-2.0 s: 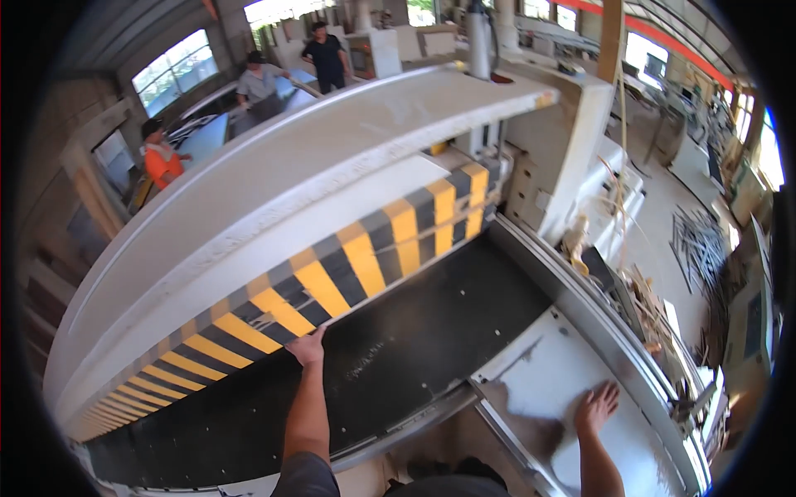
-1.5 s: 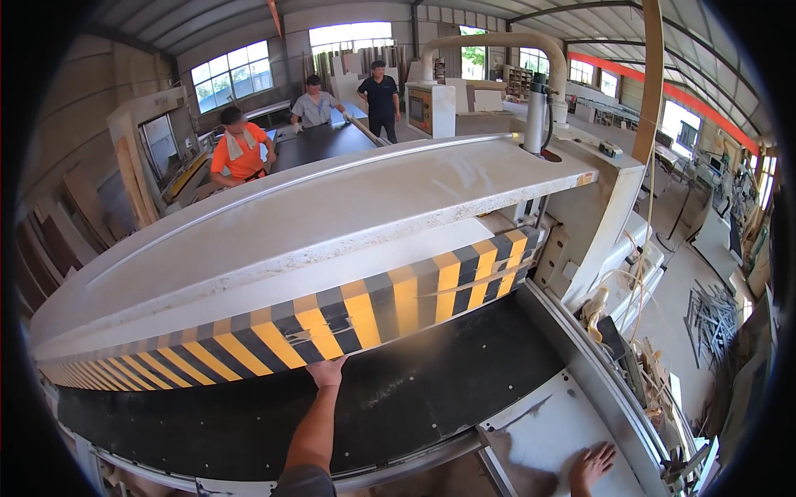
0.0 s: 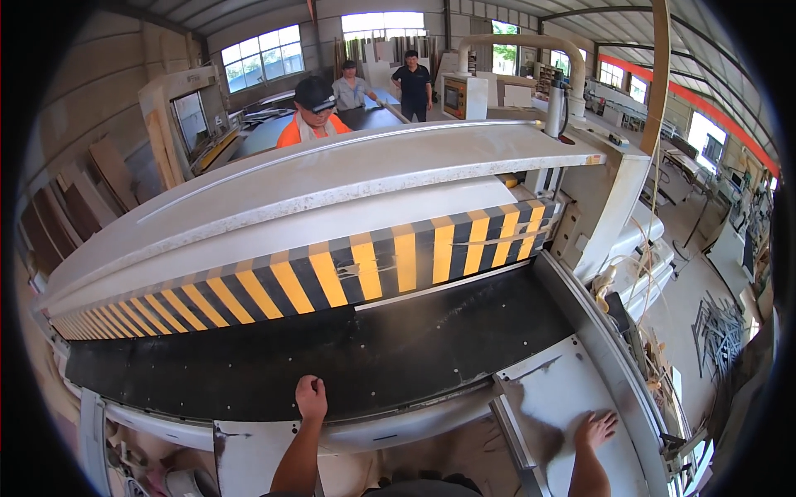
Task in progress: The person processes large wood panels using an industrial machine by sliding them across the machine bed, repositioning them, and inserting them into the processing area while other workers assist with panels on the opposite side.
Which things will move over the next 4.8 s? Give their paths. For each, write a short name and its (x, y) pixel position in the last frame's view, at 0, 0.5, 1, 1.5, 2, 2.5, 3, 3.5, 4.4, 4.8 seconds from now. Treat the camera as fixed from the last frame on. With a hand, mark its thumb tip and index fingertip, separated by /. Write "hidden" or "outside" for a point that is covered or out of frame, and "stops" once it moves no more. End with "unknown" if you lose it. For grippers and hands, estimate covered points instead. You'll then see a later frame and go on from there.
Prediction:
left hand: (322, 380)/(318, 380) (327, 378)/(323, 381) (327, 379)/(323, 383) (318, 373)/(313, 377) (313, 368)/(309, 372) stops

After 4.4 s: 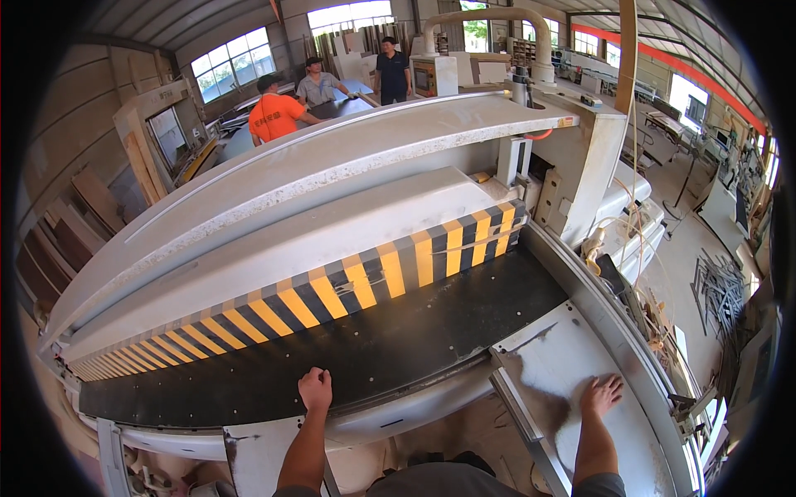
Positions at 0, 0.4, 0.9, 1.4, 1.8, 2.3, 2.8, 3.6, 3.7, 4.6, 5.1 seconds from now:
thin wood strip: hidden hidden hidden hidden hidden hidden hidden hidden hidden (454, 325) (490, 364)
left hand: (327, 371)/(324, 375) (328, 371)/(324, 375) (327, 371)/(323, 375) (332, 373)/(322, 370) (332, 374)/(324, 369) (330, 370)/(316, 360) (333, 372)/(322, 359) (414, 305)/(407, 288) (410, 302)/(398, 287) (398, 386)/(386, 364) (409, 456)/(405, 445)

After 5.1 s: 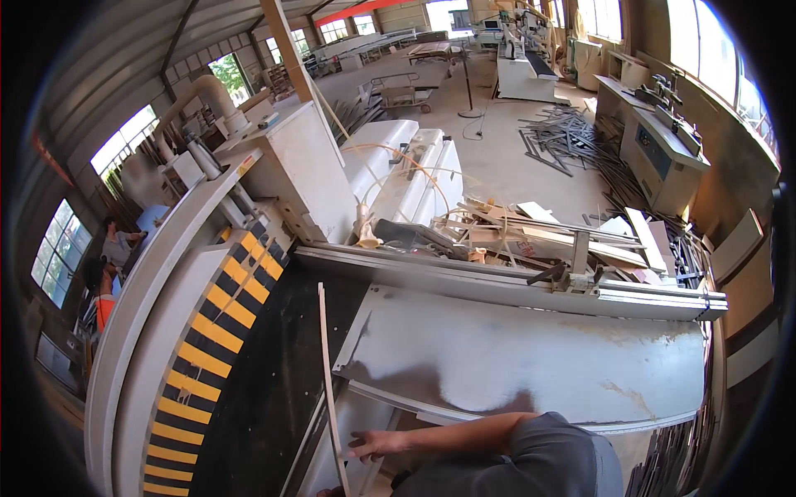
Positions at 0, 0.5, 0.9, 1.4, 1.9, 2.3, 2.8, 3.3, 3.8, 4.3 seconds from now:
thin wood strip: (328, 385) (492, 105) (564, 101) hidden hidden hidden hidden hidden hidden hidden
left hand: (345, 494)/(335, 488) (311, 494)/(291, 479) outside outside outside outside outside outside unknown
right hand: (349, 452)/(349, 439) (507, 106)/(508, 108) (483, 226)/(484, 206) (522, 391)/(519, 380) (585, 412)/(589, 407) (559, 410)/(555, 388) (612, 392)/(618, 363) (694, 332)/(686, 333) (650, 415)/(648, 409) outside

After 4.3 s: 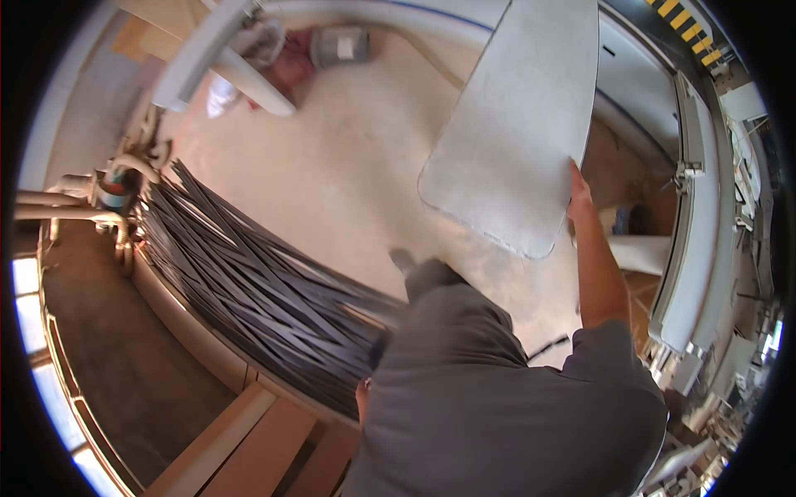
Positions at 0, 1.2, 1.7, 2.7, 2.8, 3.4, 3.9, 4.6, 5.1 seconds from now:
grey sliding support table: (525, 112) (538, 169) (560, 131) (583, 76) (580, 71) (592, 84) stops
left hand: (375, 378)/(368, 372) (275, 299)/(274, 294) (268, 216)/(268, 213) (339, 62)/(340, 65) (337, 65)/(339, 67) (374, 1)/outside outside outside unknown
right hand: (574, 164)/(563, 168) (593, 197)/(582, 209) (578, 215)/(601, 230) (542, 34)/(566, 41) (541, 29)/(564, 35) (577, 36)/(595, 50) (594, 39)/(606, 53) unknown

